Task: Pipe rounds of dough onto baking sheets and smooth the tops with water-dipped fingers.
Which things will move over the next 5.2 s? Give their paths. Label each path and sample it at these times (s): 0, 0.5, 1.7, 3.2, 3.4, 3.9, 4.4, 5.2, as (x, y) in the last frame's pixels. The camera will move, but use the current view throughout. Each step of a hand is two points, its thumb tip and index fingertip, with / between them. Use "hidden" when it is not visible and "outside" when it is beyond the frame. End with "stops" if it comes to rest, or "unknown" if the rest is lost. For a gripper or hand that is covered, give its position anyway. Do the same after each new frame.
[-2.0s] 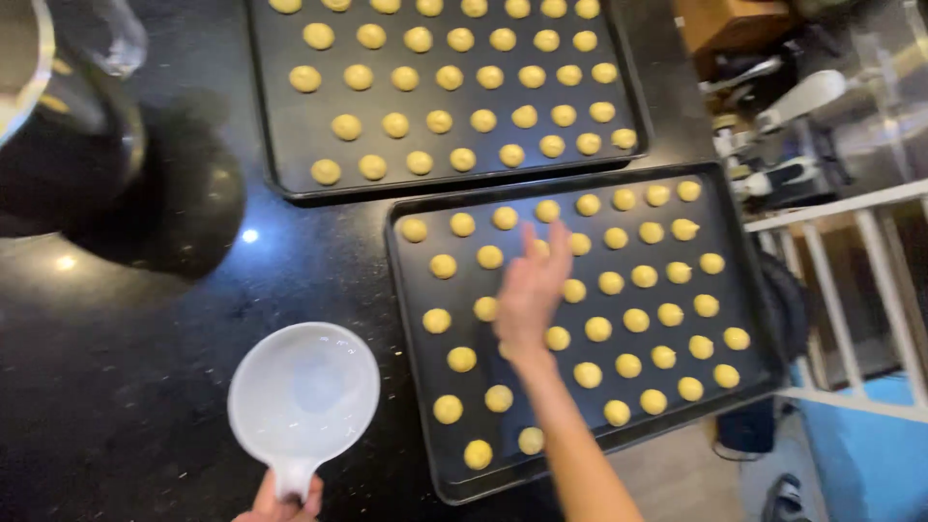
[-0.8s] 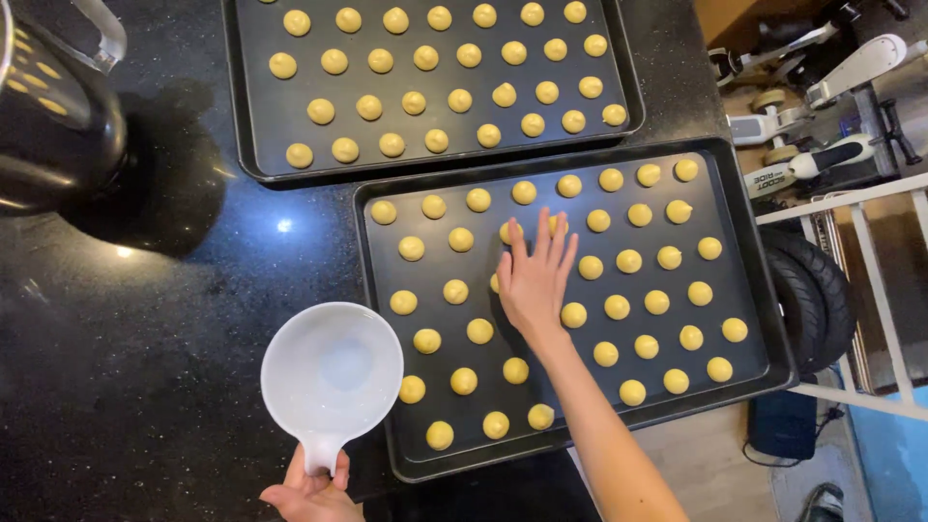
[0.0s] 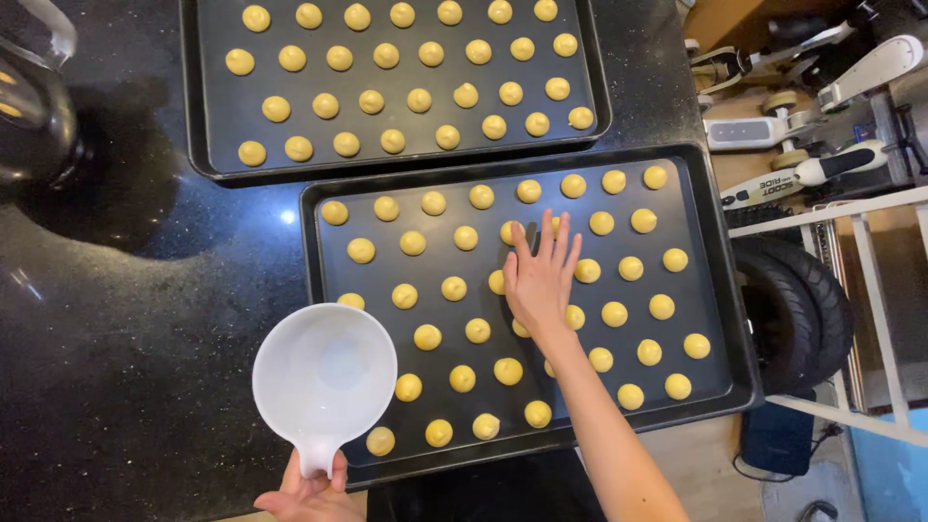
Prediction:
white plastic cup with handle: (325, 376) (345, 382) (563, 321) (392, 408) (377, 414) (286, 439) (226, 465) (152, 462)
left hand: (252, 505)/(322, 426) (288, 507)/(340, 420) (507, 396)/(529, 374) outside/(387, 462) outside/(376, 461) outside/(292, 491) outside/(230, 510) outside/(164, 518)
right hand: (514, 257)/(518, 222) (562, 252)/(568, 216) (645, 351)/(619, 320) (613, 304)/(617, 270) (591, 307)/(600, 273) (549, 317)/(554, 280) (495, 323)/(495, 287) (411, 336)/(417, 301)

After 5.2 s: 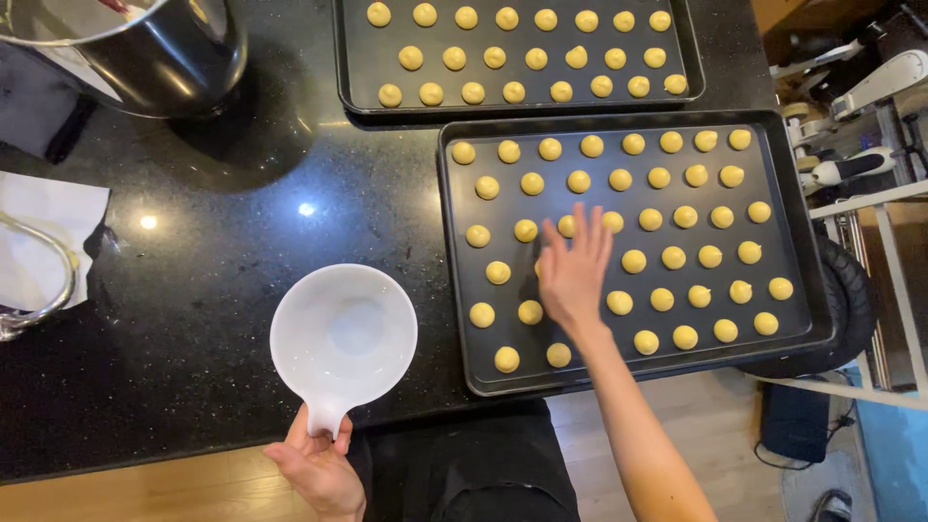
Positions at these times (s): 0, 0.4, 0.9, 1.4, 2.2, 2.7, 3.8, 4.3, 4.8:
white plastic cup with handle: (344, 336) (327, 336) (372, 340) (312, 342) (335, 340) (394, 340) (508, 335) (559, 327) (628, 321)
left hand: (262, 450)/(341, 395) (237, 446)/(325, 389) (281, 423)/(350, 410) (219, 445)/(307, 404) (249, 441)/(321, 391) (322, 446)/(376, 390) (474, 440)/(499, 396) (533, 426)/(547, 383) (602, 402)/(595, 364)
right hand: (549, 249)/(555, 219) (522, 251)/(531, 222) (367, 401)/(376, 346) (476, 253)/(476, 224) (542, 290)/(550, 258) (589, 284)/(598, 258) (680, 285)/(691, 254) (732, 277)/(738, 250) (819, 299)/(817, 253)

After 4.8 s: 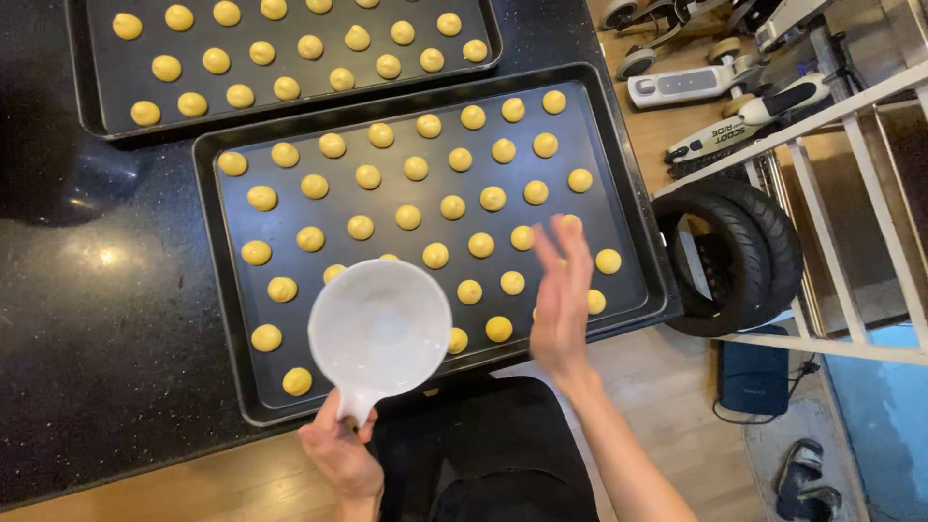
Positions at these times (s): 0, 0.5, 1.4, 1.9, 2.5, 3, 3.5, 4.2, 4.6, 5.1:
white plastic cup with handle: (380, 329) (456, 305) (348, 336) (316, 374) (216, 396) (157, 416) (111, 431) (57, 425) (69, 410) (151, 418)
left hand: (300, 434)/(359, 379) (377, 390)/(428, 359) (273, 462)/(354, 406) (242, 514)/(326, 434) outside/(236, 455) outside/(184, 476) outside/(148, 488) outside/(91, 489) outside/(102, 457) (22, 521)/(153, 483)
right hand: (535, 287)/(542, 231) (597, 253)/(561, 235) (618, 286)/(616, 256) (567, 289)/(563, 260) (506, 306)/(509, 276) (457, 328)/(464, 295) (400, 324)/(401, 292) (370, 355)/(376, 330) (441, 332)/(440, 323) outside/(135, 459)

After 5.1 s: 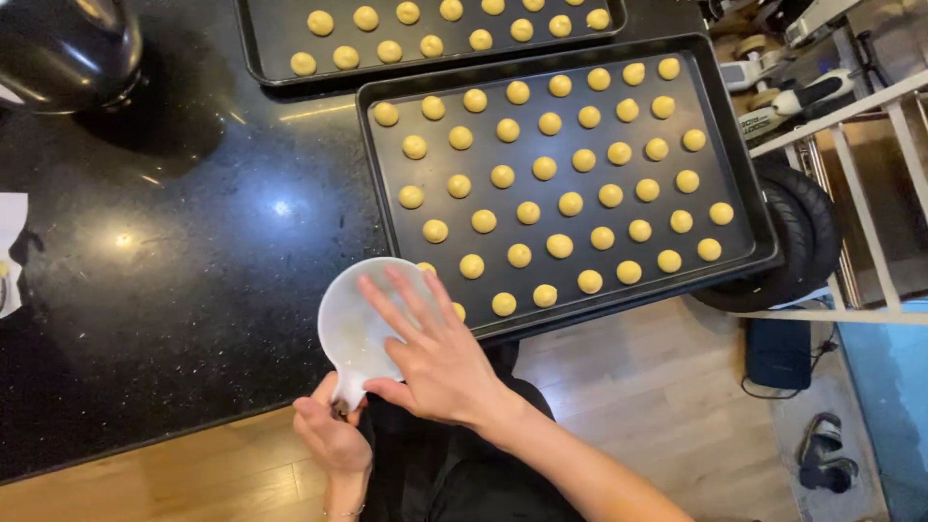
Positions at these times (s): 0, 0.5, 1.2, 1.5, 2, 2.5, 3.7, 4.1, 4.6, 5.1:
white plastic cup with handle: (380, 322) (258, 336) (298, 281) (300, 282) (300, 282) (302, 278) (378, 345) (408, 330) (481, 313) (541, 308)
left hand: (292, 403)/(359, 390) (171, 440)/(266, 409) (254, 336)/(307, 338) (228, 379)/(251, 368) (209, 426)/(231, 408) (268, 332)/(316, 339) (278, 394)/(341, 394) (323, 402)/(382, 386) (406, 390)/(448, 375) (475, 385)/(503, 350)
right hand: (367, 388)/(395, 347) (517, 279)/(521, 250) (457, 303)/(467, 269) (420, 304)/(419, 266) (463, 350)/(468, 319) (455, 344)/(463, 311) (529, 331)/(541, 302) (570, 314)/(585, 284) (631, 303)/(644, 271) (681, 287)/(692, 256)

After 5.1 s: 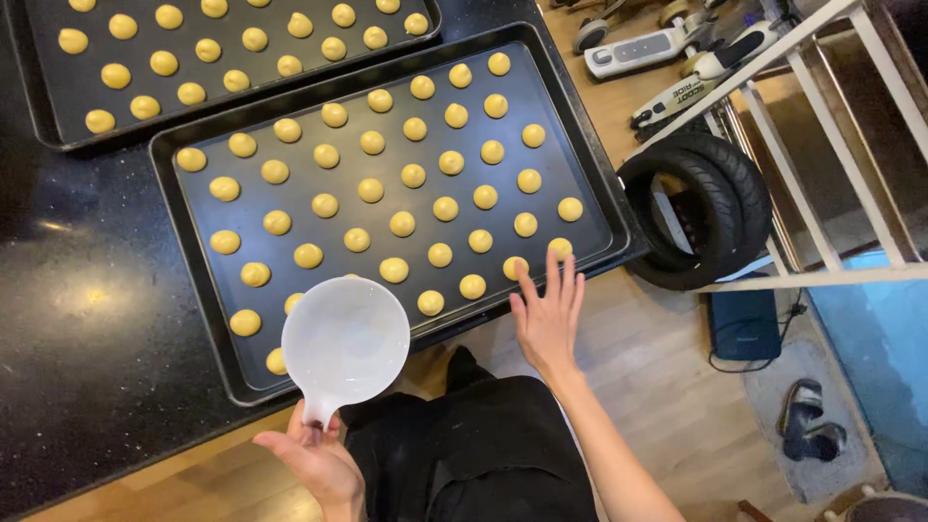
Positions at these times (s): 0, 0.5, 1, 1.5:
white plastic cup with handle: (345, 342) (376, 342) (458, 308) (456, 318)
left hand: (257, 441)/(327, 389) (299, 443)/(359, 391) (370, 379)/(427, 364) (362, 392)/(425, 374)
right hand: (517, 294)/(524, 260) (568, 271)/(575, 243) (581, 295)/(571, 248) (590, 267)/(579, 239)

